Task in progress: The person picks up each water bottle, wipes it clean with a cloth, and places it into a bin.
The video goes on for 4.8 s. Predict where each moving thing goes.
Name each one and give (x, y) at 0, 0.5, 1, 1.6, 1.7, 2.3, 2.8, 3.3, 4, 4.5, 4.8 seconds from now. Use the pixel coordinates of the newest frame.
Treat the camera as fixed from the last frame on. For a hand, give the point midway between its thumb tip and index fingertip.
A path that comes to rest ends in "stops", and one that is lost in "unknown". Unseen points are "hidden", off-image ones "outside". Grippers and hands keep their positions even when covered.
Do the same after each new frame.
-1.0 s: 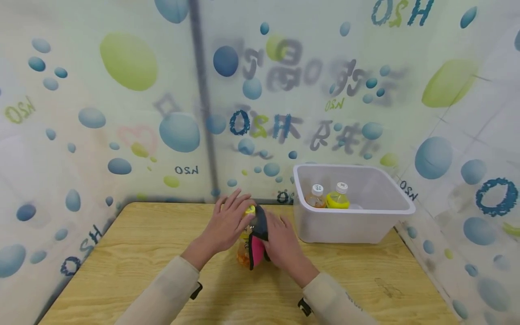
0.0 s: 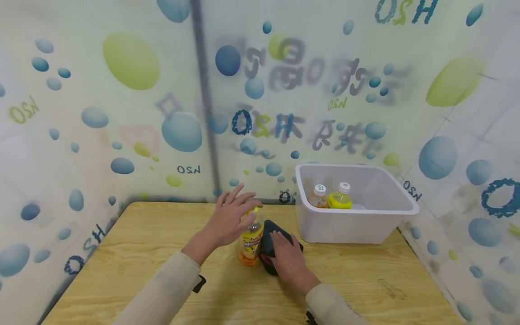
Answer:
dark gray and pink cloth: (272, 245) (269, 246) (266, 240) (256, 234) (256, 235) (260, 238) (266, 243) (271, 242) (262, 250) (255, 240) (253, 238)
right hand: (265, 246) (269, 237) (263, 226) (254, 215) (254, 216) (258, 224) (257, 243) (257, 251) (257, 228) (254, 217) (254, 219)

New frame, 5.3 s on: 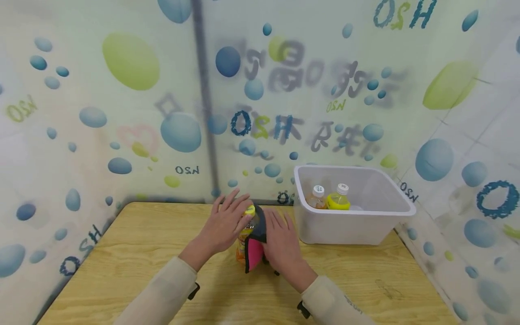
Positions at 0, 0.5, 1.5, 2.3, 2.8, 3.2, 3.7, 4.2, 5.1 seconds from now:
dark gray and pink cloth: (256, 240) (259, 249) (270, 244) (259, 247) (254, 237) (253, 237) (255, 244) (267, 247) (272, 245)
right hand: (258, 226) (257, 237) (251, 250) (255, 227) (252, 217) (253, 222) (256, 231) (255, 247) (258, 248)

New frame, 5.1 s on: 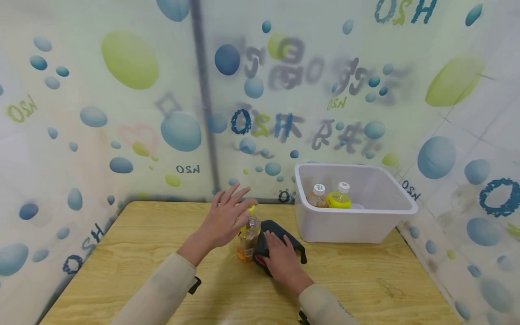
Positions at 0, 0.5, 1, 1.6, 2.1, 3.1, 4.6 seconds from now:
dark gray and pink cloth: (273, 244) (265, 250) (259, 235) (261, 238) (271, 242) (271, 246) (268, 235)
right hand: (259, 246) (260, 235) (259, 215) (260, 223) (259, 249) (258, 242) (264, 215)

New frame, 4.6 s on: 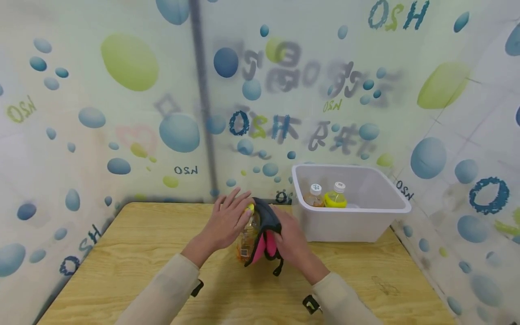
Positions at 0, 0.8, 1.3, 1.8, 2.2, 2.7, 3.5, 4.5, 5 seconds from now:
yellow-capped plastic drink bottle: (247, 237) (249, 236) (249, 235) (250, 234) (249, 234) (248, 232) (273, 186) (306, 159) (305, 169)
dark gray and pink cloth: (266, 234) (309, 251) (300, 271) (297, 273) stops
left hand: (248, 207) (249, 206) (248, 206) (249, 206) (249, 205) (248, 204) (269, 152) (297, 134) (297, 145)
right hand: (262, 214) (308, 237) (272, 271) (263, 282) (268, 273) (298, 247) (363, 200) stops

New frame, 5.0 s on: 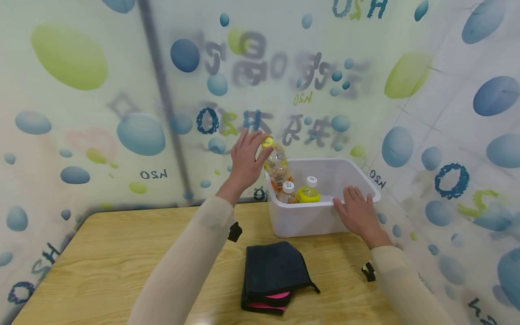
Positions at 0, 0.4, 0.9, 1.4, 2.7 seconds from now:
yellow-capped plastic drink bottle: (276, 166) (276, 175) (277, 183) (276, 185) (278, 178)
left hand: (267, 142) (274, 152) (276, 168) (275, 171) (272, 171)

